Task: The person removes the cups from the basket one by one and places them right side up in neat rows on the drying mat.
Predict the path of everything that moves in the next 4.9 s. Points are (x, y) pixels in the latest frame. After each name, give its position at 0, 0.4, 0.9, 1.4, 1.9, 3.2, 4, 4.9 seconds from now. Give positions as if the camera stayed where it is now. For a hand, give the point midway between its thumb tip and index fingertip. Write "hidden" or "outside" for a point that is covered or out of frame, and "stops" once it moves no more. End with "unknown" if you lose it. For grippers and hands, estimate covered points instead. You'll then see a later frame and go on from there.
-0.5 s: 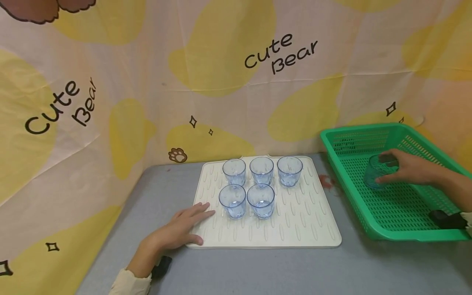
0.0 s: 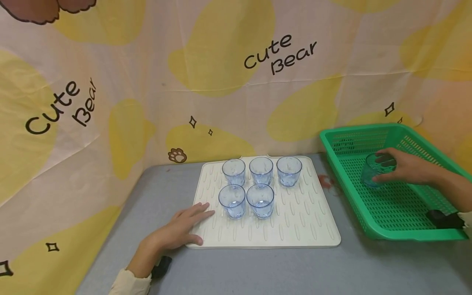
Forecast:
clear blue cup: (378, 170) (377, 167) (378, 164) (380, 158) (378, 160) (361, 171) (335, 198) (318, 216)
right hand: (372, 166) (372, 163) (370, 160) (371, 155) (368, 158) (349, 172) (321, 198) (306, 213)

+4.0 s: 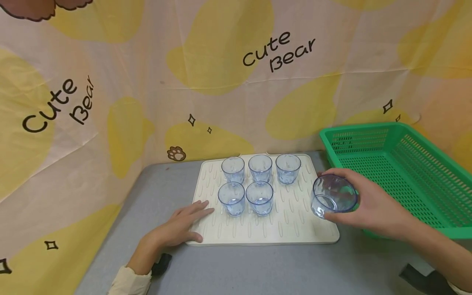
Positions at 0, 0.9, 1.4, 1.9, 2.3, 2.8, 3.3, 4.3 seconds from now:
clear blue cup: (334, 196) (317, 214) (308, 206) (303, 198) (298, 195) (295, 196) stops
right hand: (320, 196) (305, 211) (298, 203) (294, 194) (291, 192) (288, 192) (288, 192) (290, 176)

